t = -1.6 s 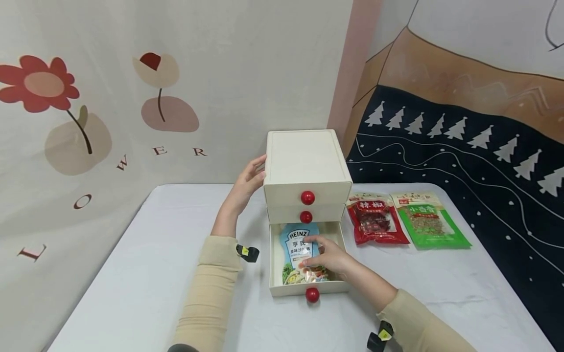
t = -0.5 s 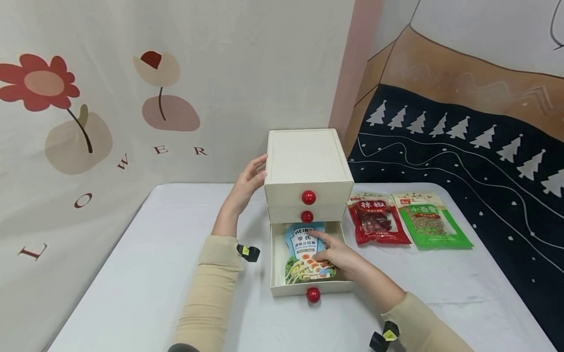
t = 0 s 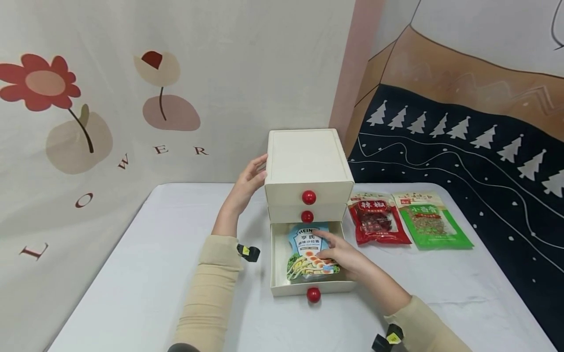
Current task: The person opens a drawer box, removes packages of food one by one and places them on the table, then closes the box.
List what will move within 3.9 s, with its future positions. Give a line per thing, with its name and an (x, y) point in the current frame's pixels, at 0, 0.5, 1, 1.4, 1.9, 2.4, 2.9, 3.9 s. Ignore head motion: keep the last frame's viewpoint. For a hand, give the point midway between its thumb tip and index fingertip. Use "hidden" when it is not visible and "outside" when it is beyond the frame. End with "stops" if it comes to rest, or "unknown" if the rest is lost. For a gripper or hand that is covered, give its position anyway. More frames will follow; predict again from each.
blue Heinz salad dressing pouch: (309, 252) (312, 255) (317, 260) (322, 263) (330, 265) (341, 270) (355, 271) (387, 271)
right hand: (307, 243) (309, 247) (313, 251) (319, 253) (327, 255) (338, 259) (353, 260) (385, 262)

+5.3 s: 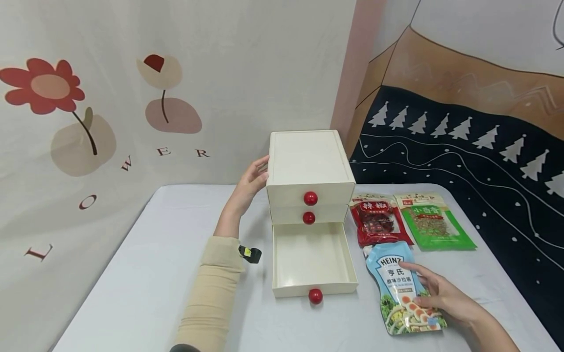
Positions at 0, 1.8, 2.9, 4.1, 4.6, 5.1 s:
right hand: (399, 280) (399, 286) (400, 289) (392, 272) (386, 270) (379, 270)

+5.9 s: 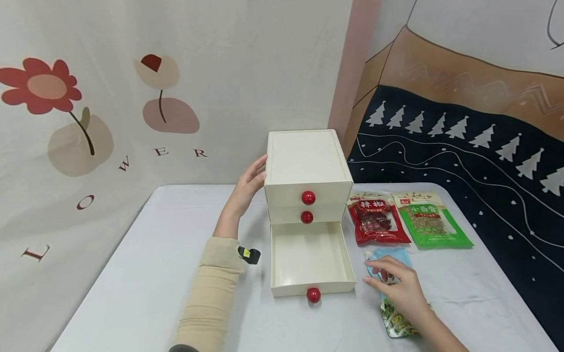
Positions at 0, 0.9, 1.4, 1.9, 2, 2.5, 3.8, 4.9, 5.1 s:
right hand: (358, 273) (337, 286) (332, 294) (328, 297) (327, 298) (316, 301) (303, 300) (304, 293) (304, 291)

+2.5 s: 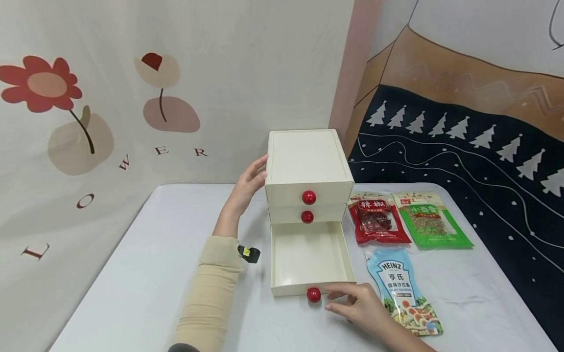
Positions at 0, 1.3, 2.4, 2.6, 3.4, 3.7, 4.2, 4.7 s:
cream drawer with red knob: (311, 260) (310, 261) (310, 259) (310, 257) (310, 254) (310, 252) (310, 250) (309, 247)
right hand: (316, 300) (304, 300) (305, 293) (304, 291) (302, 281) (303, 278) (302, 274) (301, 268)

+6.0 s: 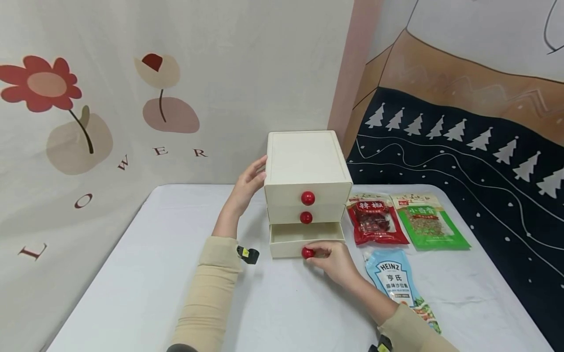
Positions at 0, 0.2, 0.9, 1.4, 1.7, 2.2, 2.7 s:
right hand: (298, 256) (298, 256) (297, 248) (297, 243) (296, 241) (296, 238) unknown

